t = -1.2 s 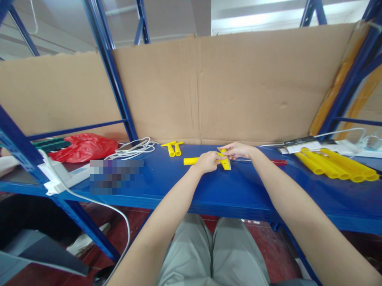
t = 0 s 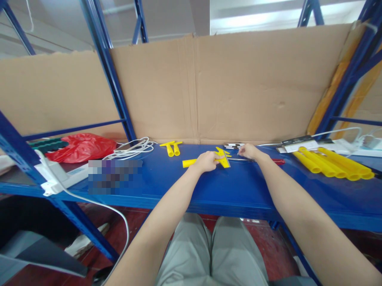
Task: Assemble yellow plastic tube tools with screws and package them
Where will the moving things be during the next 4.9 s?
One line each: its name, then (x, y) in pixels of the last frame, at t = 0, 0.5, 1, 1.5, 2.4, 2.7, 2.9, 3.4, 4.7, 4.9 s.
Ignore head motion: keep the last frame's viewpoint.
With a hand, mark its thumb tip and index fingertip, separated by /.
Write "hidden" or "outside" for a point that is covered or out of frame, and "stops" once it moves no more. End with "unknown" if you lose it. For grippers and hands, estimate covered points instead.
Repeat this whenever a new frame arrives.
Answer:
yellow T-shaped scraper with tube handle: (207, 161) (207, 162) (206, 162) (206, 161) (207, 162) (207, 162) (207, 161) (204, 159) (198, 159) (198, 159)
left hand: (217, 162)/(222, 157) (217, 162)/(223, 158) (217, 162)/(222, 158) (217, 162)/(223, 158) (217, 162)/(224, 158) (217, 162)/(224, 158) (217, 161)/(224, 157) (214, 158)/(219, 154) (214, 151)/(216, 148) (214, 151)/(217, 148)
right hand: (241, 154)/(238, 155) (241, 155)/(238, 156) (240, 160)/(239, 159) (227, 151)/(227, 153) (224, 155)/(222, 157) (224, 155)/(222, 156) (223, 154)/(220, 154) (222, 158)/(223, 156) (243, 153)/(240, 154) (243, 154)/(240, 154)

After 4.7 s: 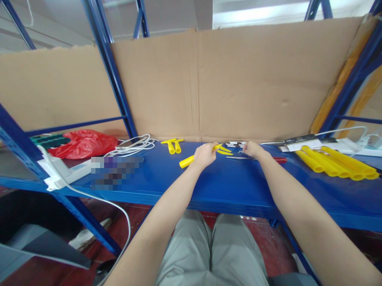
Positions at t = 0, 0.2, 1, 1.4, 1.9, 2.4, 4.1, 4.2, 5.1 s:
yellow T-shaped scraper with tube handle: (199, 156) (199, 157) (200, 154) (196, 138) (201, 164) (201, 164) hidden hidden (202, 162)
left hand: (215, 149)/(217, 146) (216, 149)/(218, 146) (215, 144)/(218, 138) (202, 126)/(200, 134) (209, 150)/(210, 149) (211, 151)/(212, 151) unknown
right hand: (244, 151)/(242, 152) (245, 152)/(241, 153) (244, 152)/(242, 154) (243, 148)/(241, 150) (219, 143)/(221, 144) (214, 150)/(215, 150) (213, 147)/(216, 148) (213, 147)/(216, 148) (255, 152)/(254, 150)

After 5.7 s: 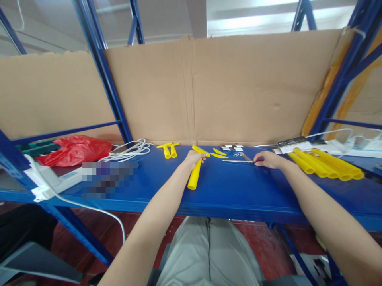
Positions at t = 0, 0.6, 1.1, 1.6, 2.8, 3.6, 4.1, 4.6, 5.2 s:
red-handled screwdriver: (253, 162) (257, 163) (248, 158) (244, 157) (243, 157) (243, 157) (243, 157) (243, 157) (241, 160)
right hand: (255, 164)/(254, 164) (258, 167)/(261, 165) (250, 161)/(253, 158) (248, 160)/(250, 159) (247, 160)/(250, 159) (248, 160)/(250, 158) (248, 160)/(250, 158) (248, 160)/(250, 158) (245, 163)/(248, 163)

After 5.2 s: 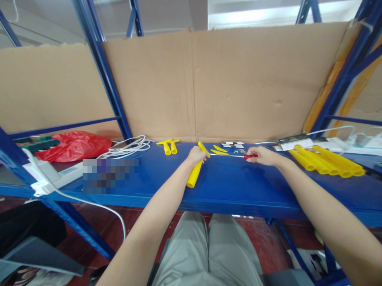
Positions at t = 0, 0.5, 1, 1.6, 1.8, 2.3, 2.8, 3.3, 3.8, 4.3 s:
left hand: (207, 155)/(208, 156) (206, 155)/(207, 156) (206, 155)/(207, 157) (207, 156)/(206, 157) (204, 156)/(204, 159) (201, 156)/(202, 159) stops
right hand: (245, 160)/(248, 159) (246, 158)/(248, 158) (245, 159)/(246, 159) (244, 159)/(246, 159) (244, 158)/(245, 159) (241, 162)/(244, 159) (238, 161)/(241, 161) (238, 157)/(239, 161) (238, 159)/(242, 158) (240, 160)/(242, 158)

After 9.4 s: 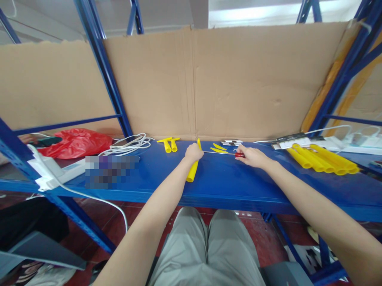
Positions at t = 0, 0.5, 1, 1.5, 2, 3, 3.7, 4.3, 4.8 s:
yellow T-shaped scraper with tube handle: (195, 163) (195, 163) (195, 163) (195, 160) (193, 153) (196, 158) (197, 158) (198, 158) (200, 157)
red-handled screwdriver: (235, 154) (234, 155) (234, 155) (246, 157) stops
left hand: (200, 152)/(198, 152) (200, 152)/(198, 152) (200, 152)/(199, 152) (203, 151)/(204, 150) (199, 145)/(201, 132) (205, 157)/(213, 150) (203, 158)/(212, 151) (204, 157)/(214, 151) (205, 156)/(216, 150)
right hand: (237, 156)/(237, 154) (236, 156)/(236, 156) (236, 157)/(237, 160) (248, 161)/(251, 161) (250, 161)/(250, 160) (247, 154)/(248, 158) (239, 150)/(233, 151) (235, 152)/(233, 154) unknown

